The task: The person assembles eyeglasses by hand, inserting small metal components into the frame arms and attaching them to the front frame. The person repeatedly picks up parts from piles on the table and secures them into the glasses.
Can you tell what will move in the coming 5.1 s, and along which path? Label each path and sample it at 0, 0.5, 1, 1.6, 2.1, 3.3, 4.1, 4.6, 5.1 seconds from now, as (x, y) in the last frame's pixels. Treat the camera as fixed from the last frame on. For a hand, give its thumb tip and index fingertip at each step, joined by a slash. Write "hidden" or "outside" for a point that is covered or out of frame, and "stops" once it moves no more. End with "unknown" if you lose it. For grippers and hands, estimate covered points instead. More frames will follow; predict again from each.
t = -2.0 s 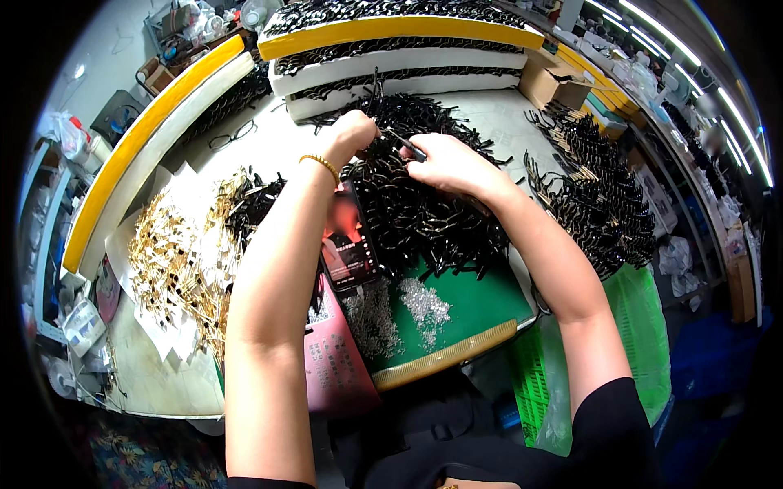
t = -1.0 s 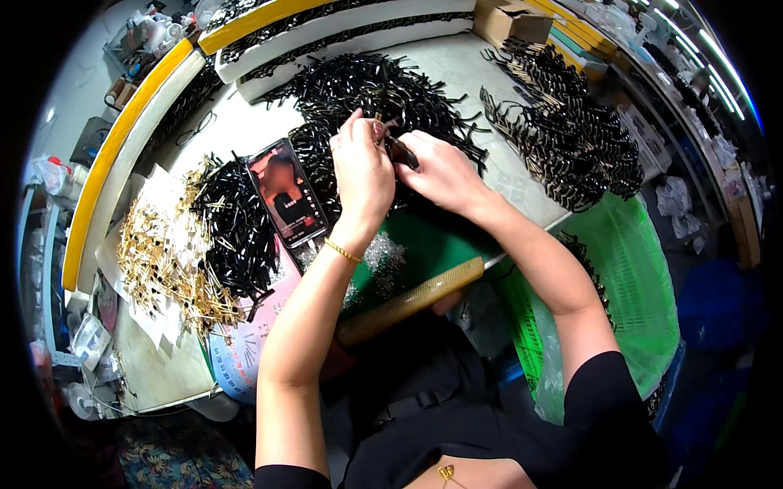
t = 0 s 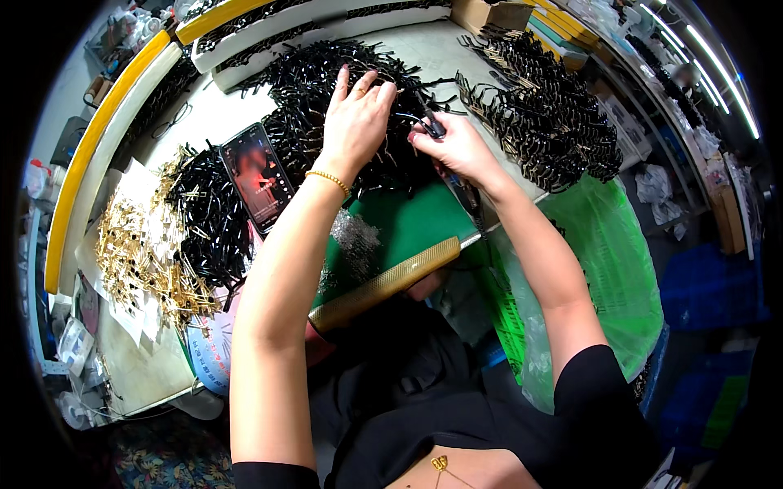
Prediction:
black electric screwdriver: (436, 130) (477, 191) (326, 352) hidden hidden (339, 291) (336, 290) (344, 283) (352, 281)
black eyeglass front frame: hidden hidden (290, 363) (283, 312) (297, 341) (312, 359) (318, 358) (280, 302) (280, 310)
black and gold temple arm: hidden (256, 169) (258, 284) (177, 300) (228, 273) (251, 261) (258, 261) (200, 238) (208, 253)
black and gold temple arm: hidden hidden (254, 355) (195, 362) (244, 311) (275, 285) (283, 290) (222, 254) (185, 317)
left hand: (384, 101)/(387, 92) (275, 149)/(286, 135) (259, 301)/(261, 292) (211, 312)/(216, 296) (267, 289)/(271, 283) (285, 301)/(283, 292) (287, 299)/(286, 293) (240, 257)/(234, 239) (189, 328)/(205, 305)
right hand: (409, 140)/(418, 140) (435, 144)/(439, 139) (317, 368)/(313, 341) (381, 291)/(347, 280) (372, 295)/(322, 286) (351, 303)/(300, 299) (338, 305)/(299, 291) (365, 284)/(331, 275) (372, 293)/(335, 284)

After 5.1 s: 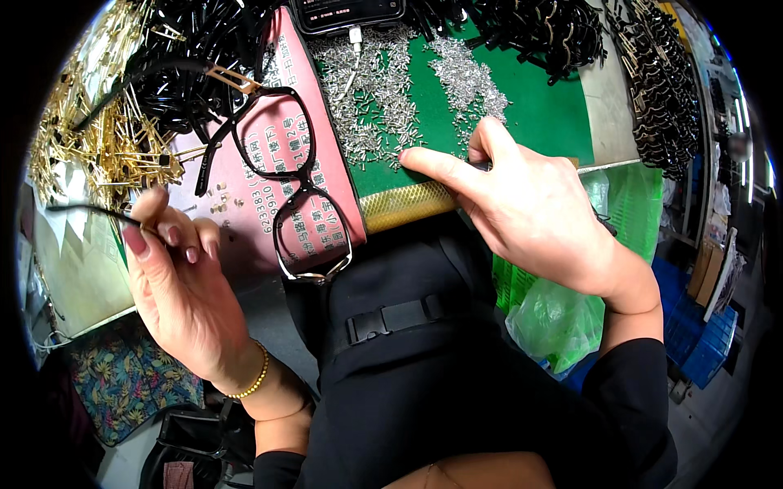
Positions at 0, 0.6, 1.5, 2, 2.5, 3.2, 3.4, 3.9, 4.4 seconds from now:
black electric screwdriver: (451, 163) (470, 166) hidden hidden hidden (523, 156) (550, 174) outside (510, 7)
black eyeglass front frame: (297, 183) (297, 183) (272, 134) (268, 135) (266, 129) (282, 124) (279, 128) (95, 272) (80, 286)
black and gold temple arm: (171, 66) (171, 66) (121, 56) (119, 70) (108, 88) (121, 69) (138, 76) (72, 214) (62, 283)
black and gold temple arm: (110, 214) (165, 267) (266, 334) (306, 348) (239, 293) (289, 336) (271, 324) hidden hidden
left hand: (118, 238)/(150, 176) (246, 264)/(231, 267) (300, 245)/(292, 249) (304, 247)/(301, 255) (288, 232)/(290, 236) (304, 242)/(295, 242) (300, 232)/(293, 230) (67, 225)/(72, 237) (185, 144)/(165, 159)
right hand: (467, 188)/(414, 157) (468, 185)/(400, 147) (421, 228)/(347, 216) (438, 232)/(353, 219) (423, 226)/(353, 214) (382, 220)/(348, 198) (420, 206)/(394, 175) (449, 11)/outside (487, 24)/outside

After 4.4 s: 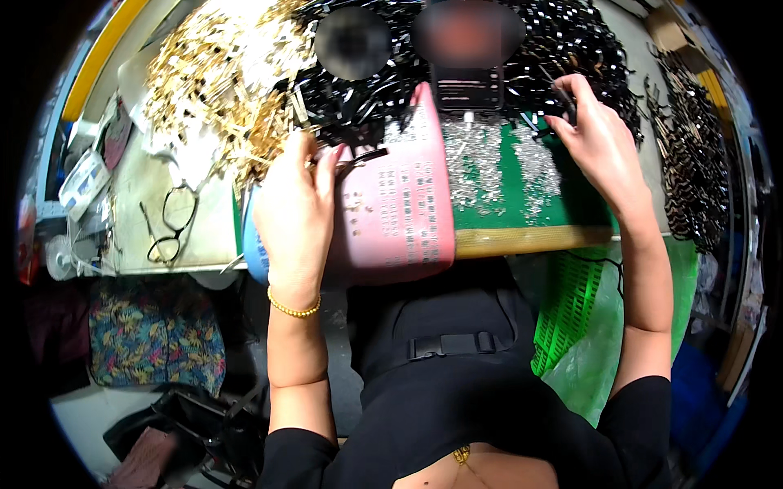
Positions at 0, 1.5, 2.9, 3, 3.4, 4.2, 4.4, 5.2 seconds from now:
black electric screwdriver: (568, 105) (590, 233) hidden hidden (539, 257) hidden hidden (563, 236)
black and gold temple arm: hidden (572, 238) (448, 173) (450, 171) (475, 173) (259, 204) (207, 239) hidden
black and gold temple arm: hidden hidden hidden hidden hidden (343, 174) (357, 166) (539, 228)
left hand: (329, 155)/(308, 160) (506, 269)/(519, 238) (460, 220)/(464, 215) (460, 221)/(464, 215) (463, 229)/(467, 212) (301, 218)/(286, 196) (233, 232)/(230, 216) (246, 149)/(241, 149)
right hand: (551, 118)/(564, 93) (550, 237)/(550, 230) (556, 245)/(533, 217) (555, 245)/(532, 216) (522, 248)/(492, 219) (397, 176)/(388, 153) (405, 172)/(397, 155) (534, 252)/(541, 241)

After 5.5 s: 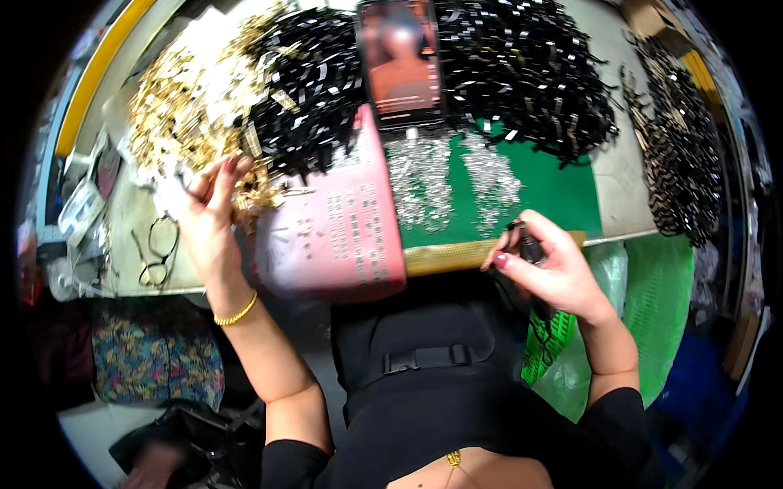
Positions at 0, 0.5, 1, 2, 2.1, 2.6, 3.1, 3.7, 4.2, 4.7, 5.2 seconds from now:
black electric screwdriver: (531, 251) (520, 255) (556, 263) hidden hidden hidden (513, 269) (510, 268) (608, 117) (373, 277) (405, 267)
black eyeglass front frame: hidden hidden hidden hidden hidden hidden hidden hidden hidden (358, 262) (354, 221)
black and gold temple arm: hidden hidden (448, 321) (461, 279) (446, 271) (415, 275) (436, 279) (458, 298) (250, 242) (278, 288) (401, 291)
black and gold temple arm: (509, 238) (508, 225) (540, 244) (488, 193) (471, 179) (435, 190) (451, 193) (468, 204) (243, 166) (217, 215) (422, 221)
left hand: (227, 163)/(227, 158) (327, 207)/(350, 230) (458, 272)/(462, 261) (468, 247)/(471, 228) (464, 231)/(464, 212) (437, 243)/(443, 228) (437, 246)/(440, 225) (439, 243)/(448, 220) (283, 210)/(288, 187) (291, 242)/(292, 211) (397, 245)/(412, 237)
right hand: (496, 257)/(511, 252) (487, 245)/(489, 227) (523, 245)/(533, 239) (528, 240)/(508, 211) (528, 239)/(508, 210) (516, 243)/(490, 207) (491, 270)/(463, 231) (491, 270)/(483, 228) (607, 120)/(616, 111) (401, 286)/(392, 264) (498, 249)/(465, 217)

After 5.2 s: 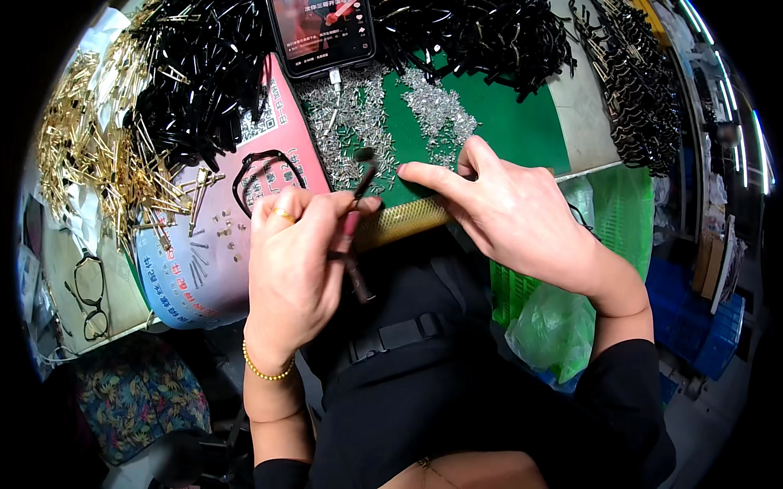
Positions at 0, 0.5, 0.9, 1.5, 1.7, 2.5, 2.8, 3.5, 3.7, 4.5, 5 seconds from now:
black electric screwdriver: (354, 246) (390, 225) (415, 212) hidden hidden hidden (400, 209) (432, 203) (413, 209) hidden hidden
black eyeglass front frame: (279, 202) (301, 230) (320, 285) (331, 292) (331, 291) (332, 291) (333, 291) (337, 291) (336, 287) (294, 187) (284, 171)
black and gold temple arm: (355, 275) (180, 184) (283, 172) (306, 172) (295, 162) (301, 171) (299, 165) (303, 165) (288, 156) (157, 269) (318, 316)
black and gold temple arm: (363, 183) (136, 151) (239, 155) (250, 172) (240, 169) (251, 143) (252, 131) (265, 128) (243, 138) (169, 82) (156, 93)
left hand: (339, 219)/(355, 206) (213, 167)/(218, 146) (287, 208)/(293, 192) (291, 219)/(302, 204) (298, 213)/(306, 198) (304, 206)/(301, 197) (303, 199)/(298, 180) (302, 200)/(302, 185) (282, 187)/(287, 170) (184, 262)/(180, 237) (344, 272)/(331, 278)
right hand: (459, 201)/(415, 169) (465, 202)/(403, 163) (426, 238)/(354, 222) (419, 230)/(355, 212) (418, 231)/(357, 212) (408, 224)/(345, 205) (408, 226)/(344, 209) (376, 212)/(337, 179) (370, 227)/(338, 173) (446, 210)/(396, 181) (444, 214)/(380, 181)

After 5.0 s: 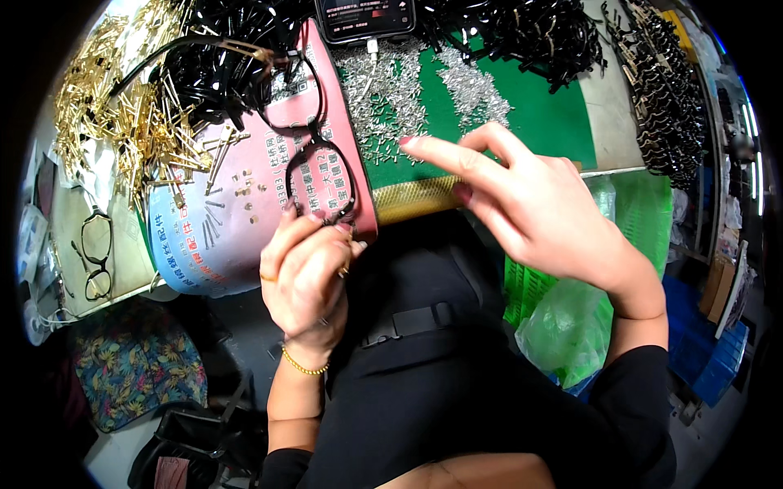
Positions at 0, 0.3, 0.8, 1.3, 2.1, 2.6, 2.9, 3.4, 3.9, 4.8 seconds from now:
black electric screwdriver: hidden (553, 199) (555, 192) (542, 184) (592, 153) (613, 139) (600, 188) (576, 184) (572, 183) (571, 188)
black eyeglass front frame: (311, 137) (306, 127) (301, 126) (302, 125) (202, 257) hidden hidden hidden hidden hidden
black and gold temple arm: (333, 287) (263, 284) (312, 248) (290, 301) (214, 209) hidden hidden hidden hidden hidden
black and gold temple arm: (190, 43) (197, 22) (170, 35) (178, 39) (102, 180) hidden hidden hidden hidden hidden
black temple tip: hidden hidden hidden hidden hidden (612, 66) (609, 116) (581, 129) (578, 127) (580, 137)
left hand: (364, 244)/(351, 247) (321, 233)/(306, 230) (319, 230)/(318, 221) (314, 233)/(311, 222) (286, 270)/(258, 257) (95, 205)/(73, 207) (164, 197)/(158, 187) (147, 174)/(131, 143) (166, 192)/(146, 161) (134, 195)/(132, 195)
right hand: (473, 192)/(411, 151) (425, 221)/(352, 201) (424, 218)/(354, 202) (413, 219)/(359, 200) (466, 47)/(470, 22) (588, 62)/(564, 46) (595, 145)/(591, 134) (561, 160)/(556, 141) (557, 156)/(553, 137) (552, 158)/(551, 152)

